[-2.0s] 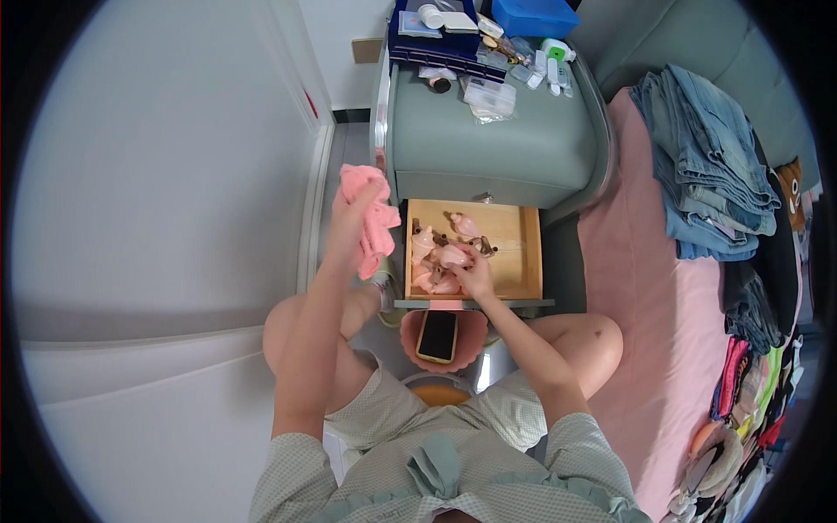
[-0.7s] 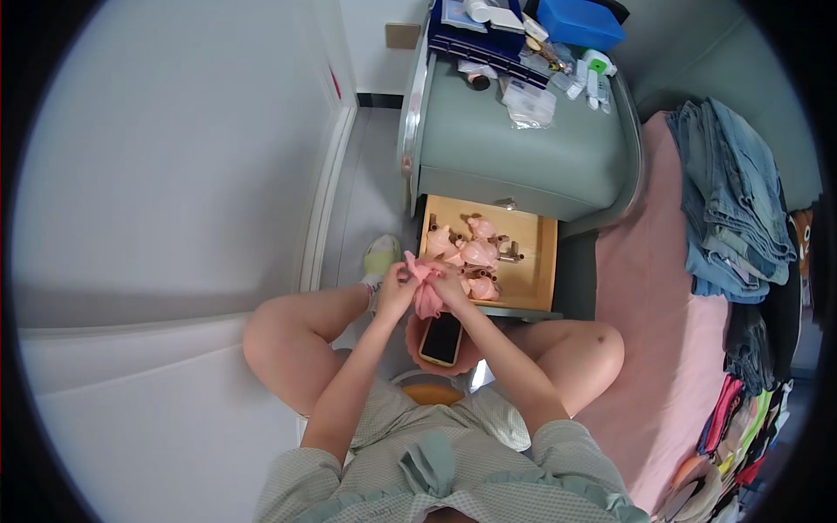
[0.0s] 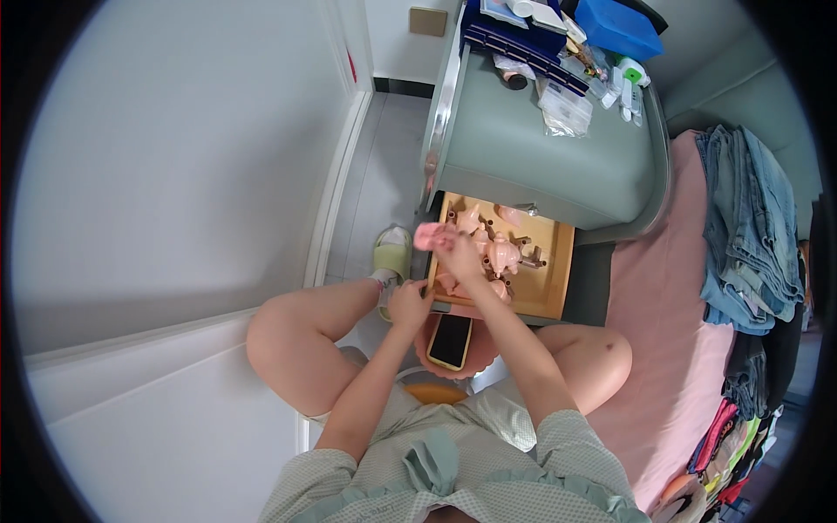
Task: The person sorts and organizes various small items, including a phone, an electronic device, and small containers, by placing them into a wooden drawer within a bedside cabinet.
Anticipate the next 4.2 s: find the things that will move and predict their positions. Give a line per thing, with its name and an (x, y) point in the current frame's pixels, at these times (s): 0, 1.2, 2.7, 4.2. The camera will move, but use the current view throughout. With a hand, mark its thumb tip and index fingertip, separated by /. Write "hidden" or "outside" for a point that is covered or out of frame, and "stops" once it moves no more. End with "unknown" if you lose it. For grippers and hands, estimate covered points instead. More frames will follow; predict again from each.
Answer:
pink cloth: (433, 238) (439, 287) (564, 252) (518, 334)
left hand: (433, 292)/(425, 282) (422, 287)/(422, 281) (552, 270)/(560, 245) (463, 302)/(474, 310)
right hand: (438, 242)/(443, 235) (433, 307)/(431, 300) (564, 255)/(569, 246) (535, 322)/(522, 316)

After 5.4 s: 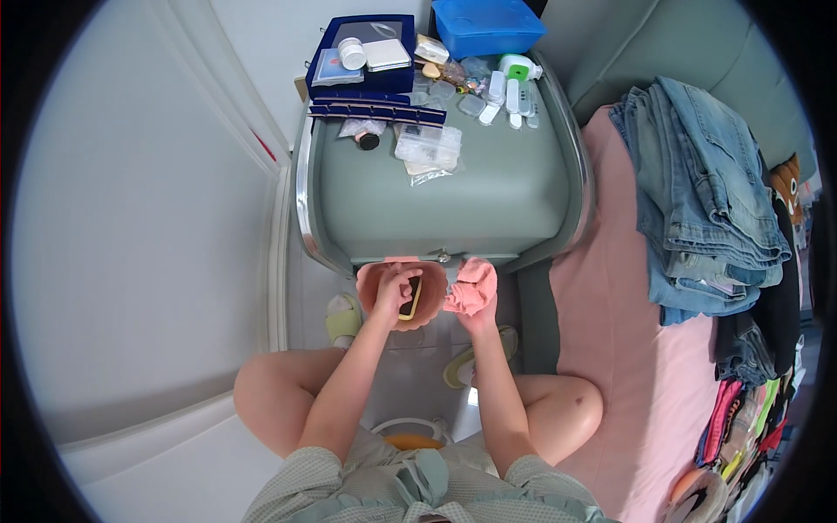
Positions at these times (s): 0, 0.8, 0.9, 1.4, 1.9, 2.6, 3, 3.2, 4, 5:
pink cloth: (471, 288) (449, 294) (453, 301) (450, 369) (450, 398) (511, 338) (528, 203) (521, 147) (516, 143) (516, 143)
wooden drawer with yellow tray and papers: (438, 250) (440, 248) (443, 249) (446, 274) (446, 288) (444, 302) stops
left hand: (410, 274)/(411, 267) (440, 276)/(439, 254) (445, 285)/(441, 267) (442, 359)/(444, 341) (438, 392)/(446, 368) (490, 353)/(481, 326) (503, 246)/(521, 222) (504, 198)/(523, 168) (461, 211)/(477, 201) (378, 315)/(385, 302)
right hand: (490, 274)/(473, 263) (456, 271)/(446, 254) (457, 277)/(447, 264) (456, 344)/(450, 333) (454, 375)/(453, 363) (544, 333)/(525, 300) (535, 226)/(539, 184) (527, 167)/(534, 133) (519, 199)/(522, 174) (423, 320)/(423, 305)

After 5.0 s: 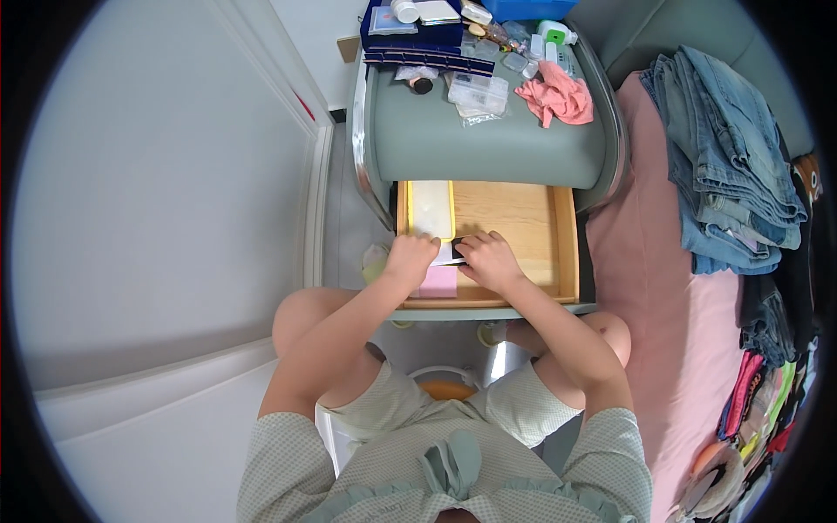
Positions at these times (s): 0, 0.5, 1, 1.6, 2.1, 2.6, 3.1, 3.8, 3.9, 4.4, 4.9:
bunch of black and red tags: (446, 252) (456, 263) (485, 247) (434, 203) stops
small white paper slip: hidden (436, 262) (436, 262) (436, 262) (436, 262) (436, 262) (436, 262) (436, 265) (438, 266) (436, 226) (435, 228)
left hand: (421, 261)/(428, 249) (417, 277)/(419, 270) (423, 276)/(421, 266) (441, 246)/(439, 214) (426, 225)/(426, 207) (424, 222)/(429, 199) (416, 265)/(427, 248) (414, 264)/(428, 246) (417, 264)/(429, 245) (427, 254)/(428, 229) (422, 254)/(421, 230)
right hand: (465, 268)/(465, 252) (486, 266)/(484, 261) (510, 256)/(505, 251) (450, 220)/(446, 220) (453, 209)/(453, 202) (454, 208)/(459, 200) (454, 258)/(457, 254) (445, 257)/(452, 253) (448, 257)/(453, 254) (451, 220)/(453, 220) (447, 229)/(458, 219)

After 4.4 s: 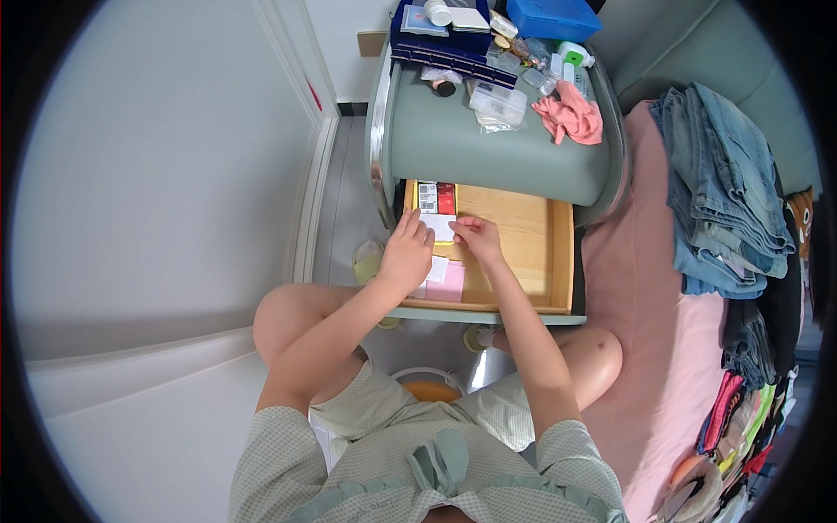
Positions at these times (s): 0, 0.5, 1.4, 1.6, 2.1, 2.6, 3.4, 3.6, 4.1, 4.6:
small white paper slip: (437, 269) (437, 269) (437, 269) (437, 269) (439, 264) (437, 229) stops
pink paper slip: (447, 285) (447, 285) (447, 285) (447, 285) (447, 285) (447, 285) (447, 285) (447, 285) (445, 278) (453, 256)
left hand: (425, 255)/(429, 230) (420, 255)/(422, 230) (416, 278)/(422, 263) (418, 284)/(424, 266) (422, 286)/(431, 261) (431, 275)/(439, 248) (427, 267)/(431, 249) (422, 274)/(427, 263) (418, 277)/(426, 270) (429, 283)/(436, 267)
right hand: (451, 224)/(453, 224) (447, 232)/(458, 223) (454, 246)/(452, 236) (446, 266)/(450, 252) (455, 257)/(456, 253) (453, 220)/(452, 216) (451, 227)/(452, 218) (455, 240)/(456, 236) (460, 268)/(461, 262) (466, 244)/(464, 241)

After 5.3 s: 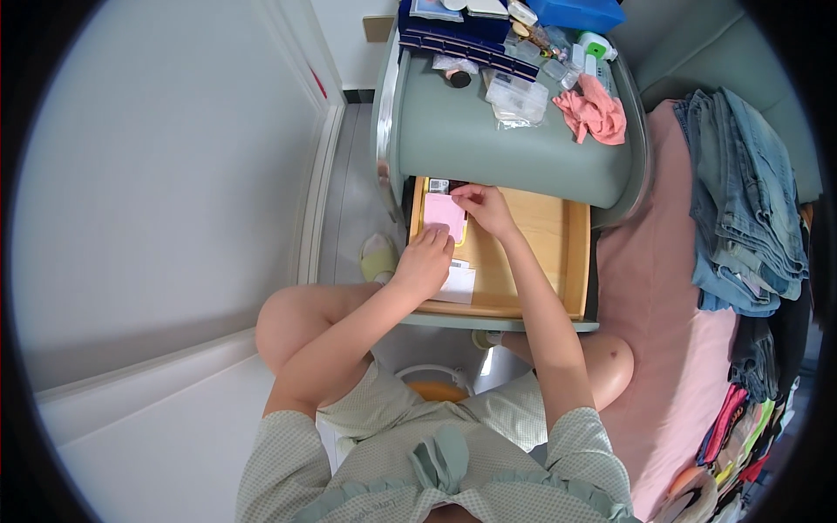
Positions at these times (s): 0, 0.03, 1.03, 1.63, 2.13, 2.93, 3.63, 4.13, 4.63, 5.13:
white paper sheet: (456, 285) (456, 285) (452, 281) (462, 218) (445, 210) (443, 212) hidden hidden hidden hidden
printed receipt: hidden hidden hidden (450, 281) (450, 281) (446, 281) (450, 214) (442, 217) (452, 216) (452, 216)
left hand: (440, 265)/(446, 241) (440, 264)/(446, 241) (428, 281)/(429, 276) (443, 264)/(453, 241) (432, 252)/(440, 224) (419, 285)/(424, 276) (432, 255)/(445, 234) (427, 256)/(438, 233) (471, 231)/(483, 217) (577, 141)/(577, 110)
right hand: (454, 200)/(451, 197) (453, 201)/(451, 197) (468, 273)/(472, 269) (480, 235)/(478, 231) (458, 223)/(465, 226) (457, 270)/(461, 259) (469, 207)/(469, 195) (457, 209)/(461, 195) (511, 201)/(508, 189) (610, 135)/(616, 122)

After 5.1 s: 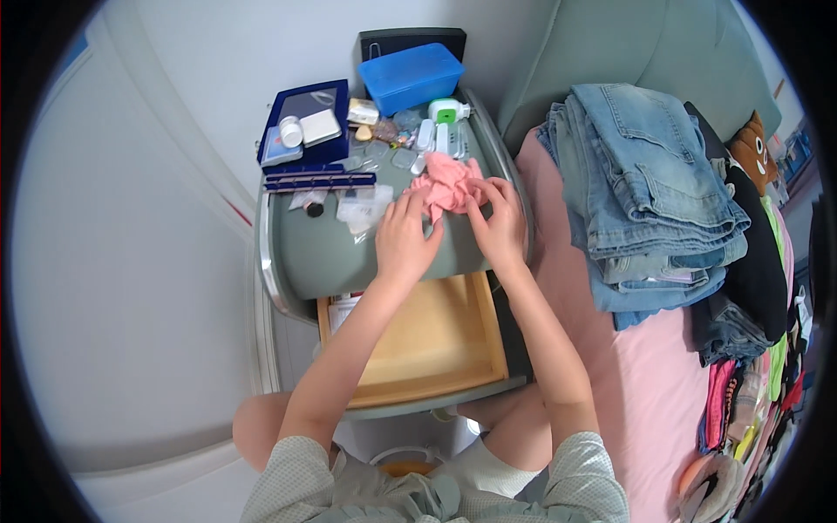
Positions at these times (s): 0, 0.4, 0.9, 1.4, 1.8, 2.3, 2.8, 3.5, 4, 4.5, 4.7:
pink cloth: (447, 184) (450, 183) (453, 228) (427, 337) (435, 313) (427, 325) (412, 297) (453, 290) (436, 298) (433, 360) (428, 301)
left hand: (438, 222)/(428, 192) (444, 187)/(427, 154) (448, 211)/(447, 172) (402, 325)/(396, 286) (402, 351)/(406, 339) (413, 356)/(409, 321) (412, 355)/(401, 319) (411, 361)/(401, 328) (409, 357)/(396, 321) (404, 351)/(397, 320) (401, 355)/(397, 326)
right hand: (470, 201)/(473, 185) (461, 194)/(469, 173) (473, 237)/(476, 198) (442, 345)/(432, 322) (432, 353)/(431, 329) (420, 354)/(412, 319) (399, 296)/(392, 281) (434, 287)/(443, 270) (424, 292)/(422, 273) (427, 364)/(415, 360) (416, 303)/(409, 292)

